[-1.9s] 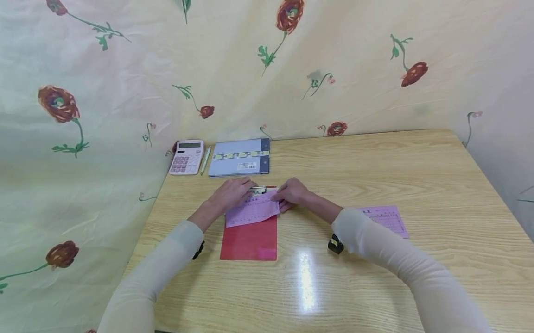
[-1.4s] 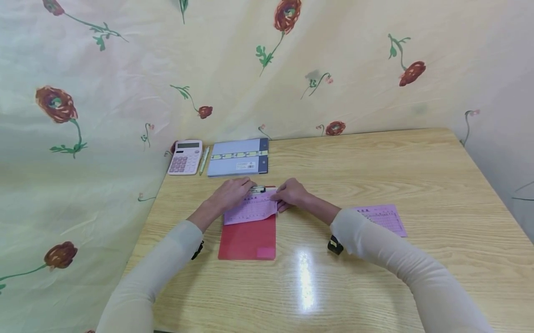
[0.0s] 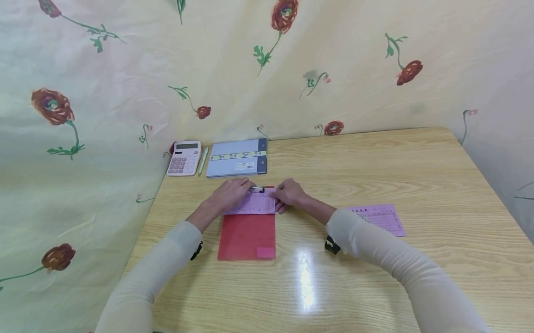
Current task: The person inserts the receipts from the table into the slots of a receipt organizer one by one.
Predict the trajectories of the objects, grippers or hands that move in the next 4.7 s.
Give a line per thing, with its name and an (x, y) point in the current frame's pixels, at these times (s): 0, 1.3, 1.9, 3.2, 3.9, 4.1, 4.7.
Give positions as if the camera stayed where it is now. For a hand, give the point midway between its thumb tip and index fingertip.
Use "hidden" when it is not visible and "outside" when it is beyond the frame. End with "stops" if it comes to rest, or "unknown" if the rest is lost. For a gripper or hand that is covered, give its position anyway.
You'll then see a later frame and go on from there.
right hand: (280, 198) (279, 199) (287, 192) (278, 190) (277, 191) (278, 190) (296, 182)

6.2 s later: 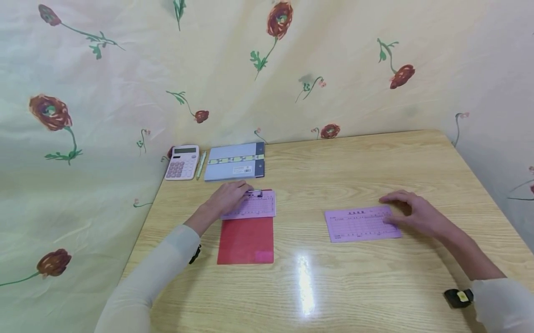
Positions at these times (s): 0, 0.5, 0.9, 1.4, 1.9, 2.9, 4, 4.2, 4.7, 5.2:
purple paper receipt: (362, 224) (364, 222) (361, 218) (360, 215) (346, 211) (274, 222) (248, 211) stops
right hand: (391, 212) (390, 212) (391, 212) (393, 206) (378, 197) (299, 201) (277, 201) stops

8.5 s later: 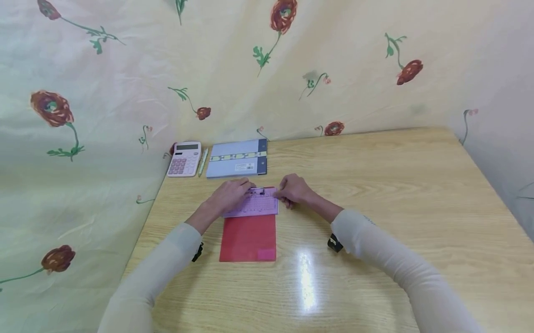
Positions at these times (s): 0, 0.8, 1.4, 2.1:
left hand: (262, 190) (248, 194) (244, 212) unknown
right hand: (286, 194) (284, 185) (278, 202) (278, 209)

